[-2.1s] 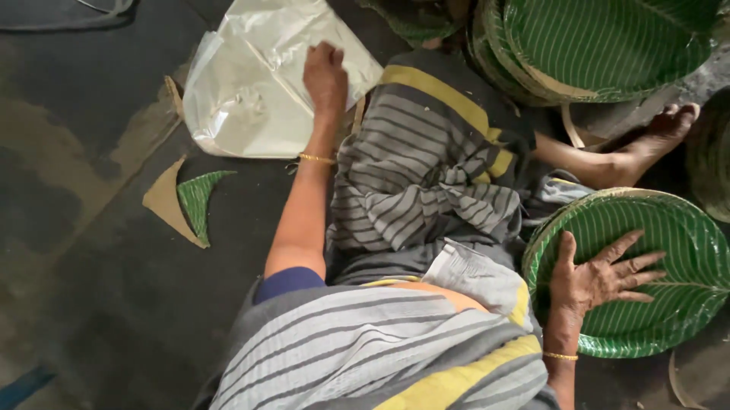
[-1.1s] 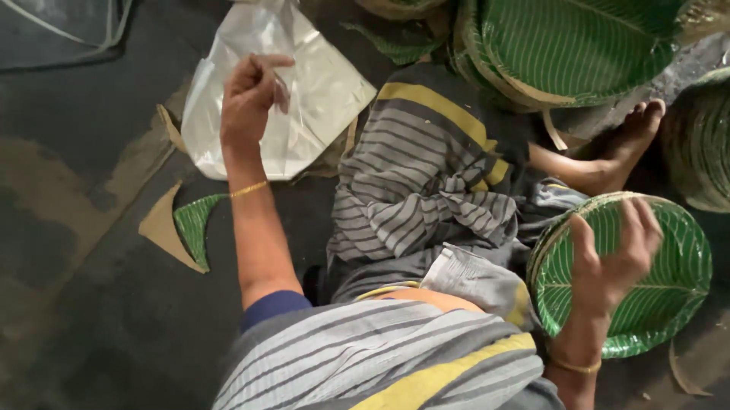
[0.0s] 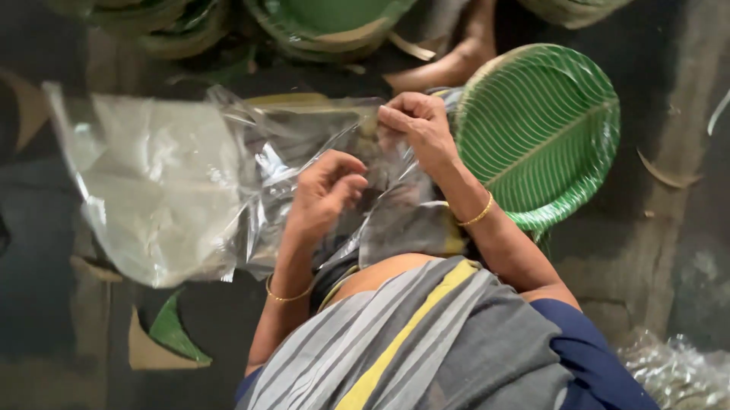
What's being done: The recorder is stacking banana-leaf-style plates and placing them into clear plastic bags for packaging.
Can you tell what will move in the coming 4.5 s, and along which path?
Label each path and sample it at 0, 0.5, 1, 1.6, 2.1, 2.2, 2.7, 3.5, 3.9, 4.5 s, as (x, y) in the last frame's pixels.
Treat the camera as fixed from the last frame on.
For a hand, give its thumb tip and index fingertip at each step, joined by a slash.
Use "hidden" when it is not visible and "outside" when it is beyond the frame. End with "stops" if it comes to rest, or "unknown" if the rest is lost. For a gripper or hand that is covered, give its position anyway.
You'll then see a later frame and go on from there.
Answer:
clear plastic bag: (319, 182) (423, 106) (521, 113) (505, 99) (513, 98) (513, 94) (670, 139) (665, 109) (728, 35) (601, 48)
left hand: (361, 179)/(361, 169) (483, 117)/(515, 65) (519, 163)/(591, 109) (509, 201)/(522, 186) (527, 183)/(523, 167) (523, 171)/(513, 165) (630, 47)/(655, 22) (546, 91)/(576, 101) outside (449, 40)/(474, 23)
right hand: (383, 110)/(386, 120) (535, 137)/(528, 138) (564, 165)/(546, 162) (545, 160)/(528, 162) (530, 161)/(529, 165) (527, 155)/(524, 163) (611, 174)/(703, 154) (666, 145)/(687, 121) (682, 123)/(729, 120) (573, 140)/(585, 117)

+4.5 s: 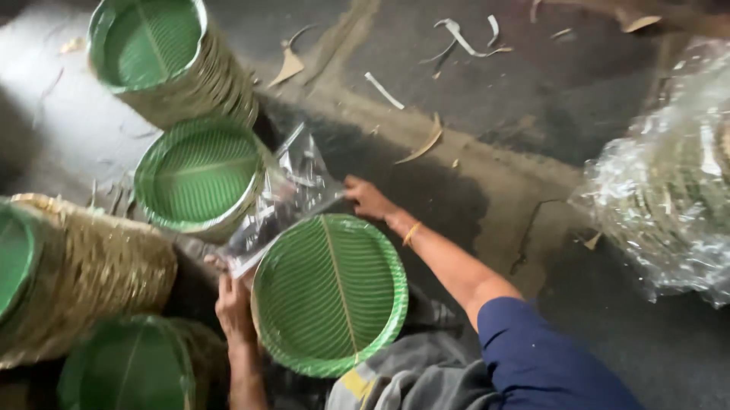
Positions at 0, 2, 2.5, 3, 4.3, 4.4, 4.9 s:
clear plastic bag: (279, 203) (364, 242) hidden hidden hidden hidden hidden
stack of green leaf-pattern plates: (330, 294) (351, 249) hidden hidden hidden hidden hidden
stack of green leaf-pattern plates: hidden hidden hidden hidden (284, 242) (279, 247) (351, 222)
right hand: (354, 208)/(337, 199) (410, 238)/(408, 206) outside (683, 156)/outside (319, 225)/(298, 200) (298, 240)/(286, 208) (456, 166)/(456, 138)

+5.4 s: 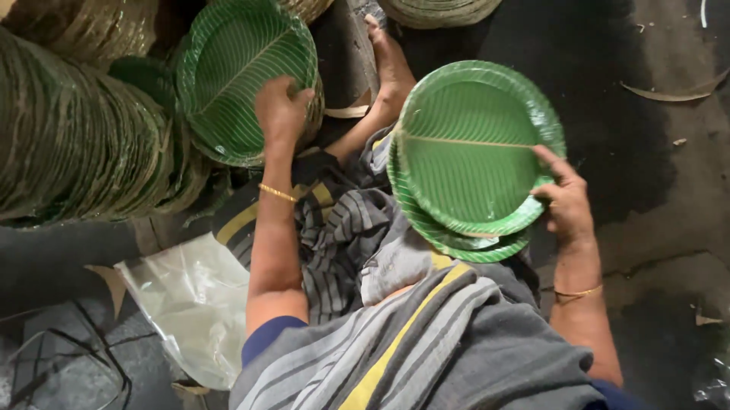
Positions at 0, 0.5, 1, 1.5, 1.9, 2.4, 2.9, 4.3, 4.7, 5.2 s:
stack of green leaf-pattern plates: (476, 154) (462, 161) (485, 136) (472, 127) (463, 135) (465, 129) (449, 132) (443, 135) (447, 140) (464, 146)
small bunch of green leaf-pattern plates: (248, 77) (230, 52) (533, 126) hidden hidden hidden hidden hidden hidden hidden
left hand: (307, 92)/(291, 81) (226, 82)/(231, 78) (466, 217)/(469, 210) (513, 181)/(488, 119) (510, 172)/(489, 113) (520, 156)/(482, 97) (508, 141)/(478, 91) (514, 152)/(496, 103) (508, 184)/(513, 131) (497, 188)/(505, 137)
right hand: (538, 192)/(539, 149) (527, 191)/(530, 137) (570, 132)/(550, 111) (541, 136)/(579, 105) (534, 152)/(534, 150) (542, 156)/(538, 157) (525, 152)/(522, 160) (526, 147)/(534, 151) (501, 79)/(509, 68) (533, 119)/(530, 87)

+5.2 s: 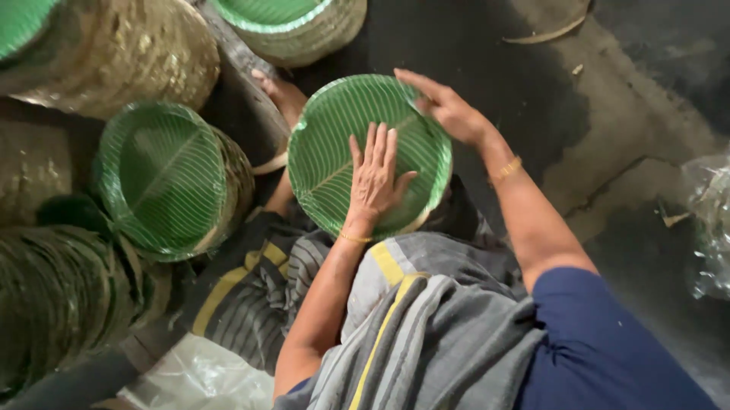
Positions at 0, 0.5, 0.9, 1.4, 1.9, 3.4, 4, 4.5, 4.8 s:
stack of green leaf-pattern plates: (370, 157) (338, 190) (335, 197) (337, 199) (335, 198) (340, 194) (328, 182) (315, 169) (319, 167)
bunch of green leaf-pattern plates: (271, 9) outside outside outside outside outside (348, 163) (296, 196) (297, 195)
left hand: (416, 180)/(399, 135) (315, 49)/(308, 29) (258, 10)/(260, 0) (305, 53)/(300, 39) outside outside (411, 249)/(410, 232) (329, 223)/(318, 208) (318, 230)/(312, 215)
right hand: (415, 109)/(398, 85) (399, 205)/(388, 184) (396, 213)/(386, 191) (398, 213)/(386, 192) (399, 212)/(388, 192) (403, 209)/(395, 186) (433, 166)/(424, 166) (333, 210)/(319, 176) (325, 238)/(321, 175)

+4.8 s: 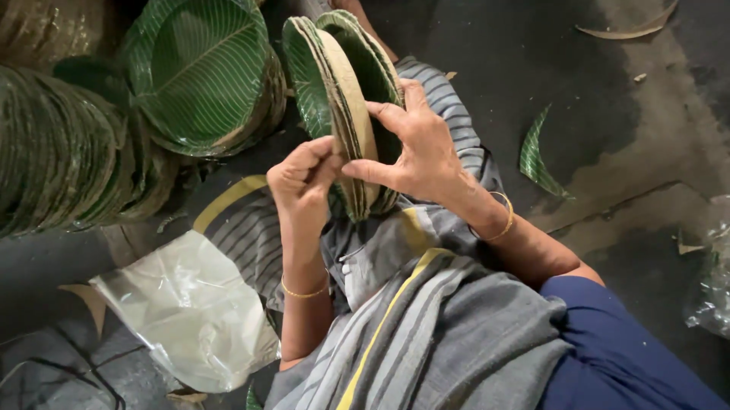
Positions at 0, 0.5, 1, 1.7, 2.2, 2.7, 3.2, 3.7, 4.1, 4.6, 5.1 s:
stack of green leaf-pattern plates: (367, 91) (366, 89) (369, 87) (380, 83) (377, 82) (402, 93) (442, 95) (442, 84) (462, 93) (457, 89) (453, 90)
bunch of green leaf-pattern plates: (331, 116) (327, 117) (328, 117) (302, 124) (335, 116) (316, 116) (402, 75) hidden hidden hidden hidden
left hand: (341, 161)/(340, 144) (323, 168)/(322, 150) (350, 161)/(346, 147) (277, 174)/(273, 155) (356, 156)/(352, 137) (336, 164)/(290, 102) (417, 177)/(434, 131) (350, 73)/(319, 45) (389, 112)/(383, 99) (397, 58)/(389, 57) (393, 41)/(378, 51)
right hand: (351, 172)/(365, 102) (354, 181)/(359, 102) (352, 186)/(362, 110) (367, 173)/(373, 106) (369, 180)/(371, 113) (407, 128)/(410, 96) (487, 88)/(464, 72) (502, 101)/(517, 30) (421, 114)/(455, 41) (406, 149)/(411, 71) (381, 146)/(398, 72)

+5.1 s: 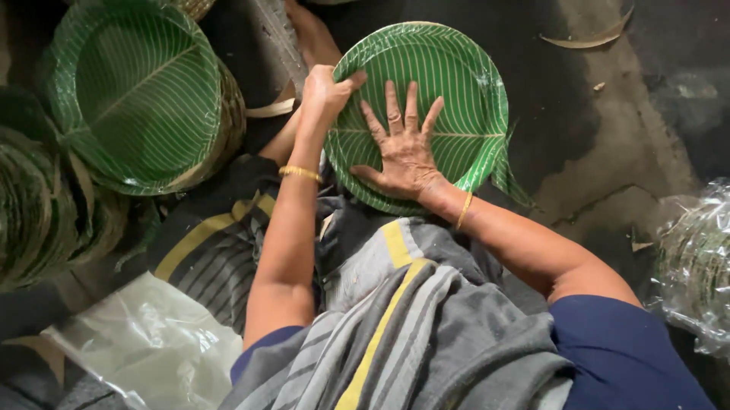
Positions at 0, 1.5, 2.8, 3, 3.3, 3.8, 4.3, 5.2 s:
stack of green leaf-pattern plates: (416, 118) (406, 149) (388, 172) (386, 170) (395, 164) (342, 204) stops
clear plastic bag: hidden hidden outside (201, 403) (200, 396) outside (199, 363) (187, 352)
left hand: (358, 72)/(344, 80) (362, 113)/(351, 114) (207, 340)/(202, 344) (225, 339)/(216, 346) (226, 335)/(213, 339) (203, 388)/(197, 390) (275, 331)/(265, 326) (247, 317)/(234, 318)
right hand: (350, 171)/(364, 101) (359, 218)/(348, 155) (357, 200)/(361, 132) (356, 197)/(360, 130) (362, 188)/(368, 122) (285, 260)/(281, 229) (243, 281)/(246, 276) (235, 306)/(250, 303)

